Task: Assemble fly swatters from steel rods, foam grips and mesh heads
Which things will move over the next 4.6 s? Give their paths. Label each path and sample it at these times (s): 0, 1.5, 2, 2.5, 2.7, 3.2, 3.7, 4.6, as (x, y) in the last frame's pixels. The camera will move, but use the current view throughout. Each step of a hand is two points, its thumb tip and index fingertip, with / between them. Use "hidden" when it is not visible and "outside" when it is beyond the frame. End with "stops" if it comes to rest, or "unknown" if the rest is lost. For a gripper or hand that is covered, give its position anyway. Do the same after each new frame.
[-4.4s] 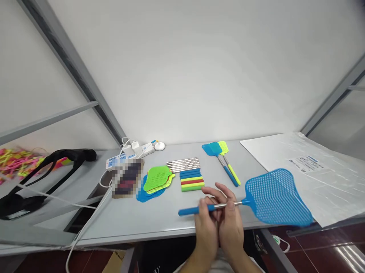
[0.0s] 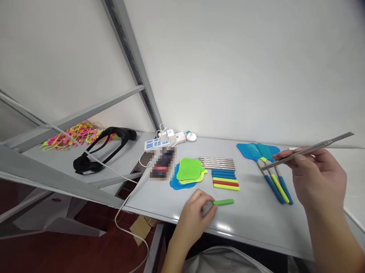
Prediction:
green foam grip: (220, 202) hidden (231, 208) (211, 195) (211, 193) (210, 194) (210, 194) (163, 195)
telescopic steel rod: (307, 151) (327, 225) (255, 216) (215, 183) (214, 182) (213, 185) (212, 183) (161, 175)
left hand: (213, 205)/(215, 203) (272, 211)/(269, 215) (239, 215)/(241, 213) (212, 202)/(216, 199) (209, 199)/(216, 199) (209, 199)/(217, 196) (212, 201)/(216, 198) (163, 186)/(166, 184)
right hand: (293, 155)/(297, 152) (310, 216)/(311, 217) (253, 193)/(247, 202) (204, 169)/(203, 183) (205, 167)/(204, 181) (204, 174)/(205, 187) (200, 172)/(202, 182) (179, 185)/(180, 153)

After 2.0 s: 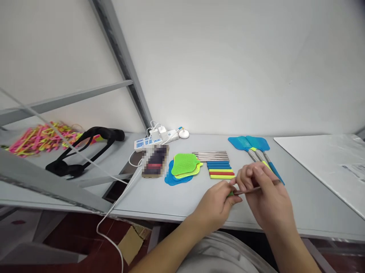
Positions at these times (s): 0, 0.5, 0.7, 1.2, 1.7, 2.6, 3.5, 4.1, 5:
green foam grip: (230, 194) (208, 186) (208, 184) (208, 184) (207, 184) (158, 190) (202, 143) (228, 193) (221, 194)
telescopic steel rod: (255, 189) (213, 168) (211, 167) (211, 172) (210, 169) (154, 169) (204, 119) (253, 184) (248, 187)
green mesh swatter head: (185, 163) (185, 163) (185, 163) (185, 163) (185, 163) (179, 166) (248, 154) (263, 166) (287, 185)
left hand: (239, 196)/(241, 196) (211, 190)/(214, 187) (207, 188)/(214, 187) (208, 188)/(215, 184) (211, 188)/(215, 186) (158, 179)/(161, 178) (205, 131)/(209, 133) (244, 189)/(243, 201) (239, 188)/(242, 199)
right hand: (250, 168)/(246, 178) (201, 149)/(201, 167) (202, 149)/(202, 165) (201, 158)/(203, 173) (197, 157)/(200, 168) (174, 180)/(174, 148) (239, 152)/(257, 136) unknown

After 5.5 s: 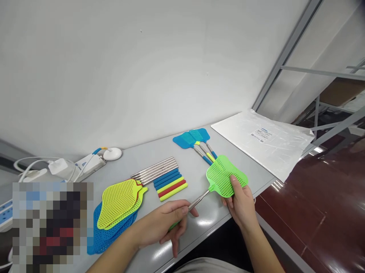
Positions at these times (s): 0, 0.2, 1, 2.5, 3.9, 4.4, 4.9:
green foam grip: (174, 225) (175, 224) hidden hidden (120, 215) (121, 223) (125, 226)
telescopic steel rod: (199, 199) (199, 199) (197, 203) (200, 200) (203, 195) (214, 188) (210, 191)
green mesh swatter head: (226, 176) (226, 175) (223, 178) (236, 181) (271, 185) (292, 166) (283, 167)
left hand: (191, 207)/(198, 218) (190, 207)/(196, 218) (193, 212)/(198, 220) (189, 212)/(183, 221) (178, 200)/(169, 207) (178, 201)/(171, 209) (181, 204)/(173, 212)
right hand: (232, 176)/(231, 190) (230, 175)/(229, 187) (224, 182)/(226, 191) (211, 188)/(214, 206) (202, 190)/(208, 206) (242, 170)/(247, 187) (193, 191)/(198, 214)

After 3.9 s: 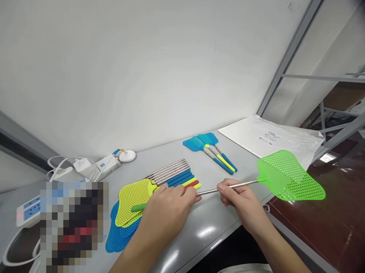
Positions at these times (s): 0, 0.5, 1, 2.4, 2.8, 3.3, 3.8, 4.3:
green foam grip: (141, 207) (142, 216) (145, 221) (138, 214) (120, 228) (119, 219) hidden hidden
telescopic steel rod: (220, 190) (230, 183) (225, 188) (247, 181) (239, 185) (243, 179) (254, 175) (258, 180)
green mesh swatter head: (289, 176) (308, 156) (299, 160) (356, 143) (322, 145) (347, 137) outside (362, 133)
left hand: (195, 195)/(186, 203) (194, 197)/(187, 206) (197, 201)/(188, 210) (196, 201)/(183, 205) (201, 203)/(189, 209) (194, 198)/(183, 206) (187, 195)/(174, 201) (201, 206)/(184, 205)
right hand: (220, 184)/(226, 200) (257, 165)/(264, 182) (209, 187)/(215, 210) (248, 170)/(253, 189) (217, 181)/(224, 203) (248, 167)/(258, 187) (277, 160)/(278, 175) (263, 166)/(268, 184)

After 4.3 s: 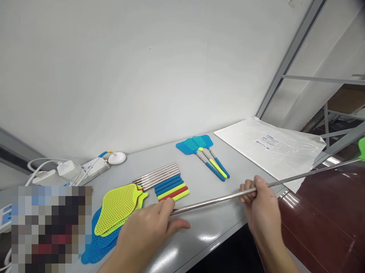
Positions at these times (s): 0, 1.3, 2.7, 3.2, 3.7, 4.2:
telescopic steel rod: (246, 192) (214, 187) (183, 195) (190, 191) (192, 195) (183, 193)
green mesh swatter head: (362, 149) (295, 151) (241, 160) (240, 157) (242, 168) (226, 163)
left hand: (185, 218)/(167, 216) (176, 205)/(167, 210) (173, 203)/(163, 211) (175, 204)/(170, 214) (175, 208)/(167, 216) (172, 206)/(174, 208)
right hand: (254, 177)/(258, 196) (255, 155)/(250, 162) (197, 170)/(177, 182) (235, 157)/(214, 146) (223, 167)/(209, 154) unknown

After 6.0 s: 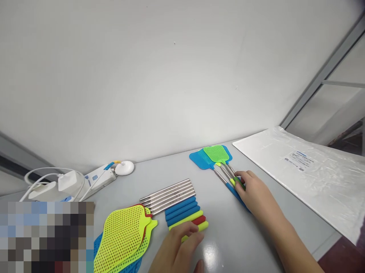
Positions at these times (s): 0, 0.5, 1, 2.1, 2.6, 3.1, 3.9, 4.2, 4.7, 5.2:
green foam grip: (238, 180) (245, 183) (243, 193) stops
yellow foam grip: (195, 231) (195, 231) (195, 231) (205, 241) (191, 250) (168, 230) (175, 224) (177, 227) (172, 228) (156, 254)
telescopic steel rod: hidden hidden hidden (166, 192) (173, 166) (228, 179) (221, 200) (212, 199) (209, 209) (197, 233)
right hand: (238, 180)/(234, 177) (240, 182)/(235, 177) (239, 182)/(237, 176) (168, 190)/(165, 192) (175, 172)/(178, 171) (234, 172)/(226, 173) (222, 192)/(216, 197) (213, 194)/(207, 197) (202, 203)/(206, 215) (186, 238)/(184, 238)

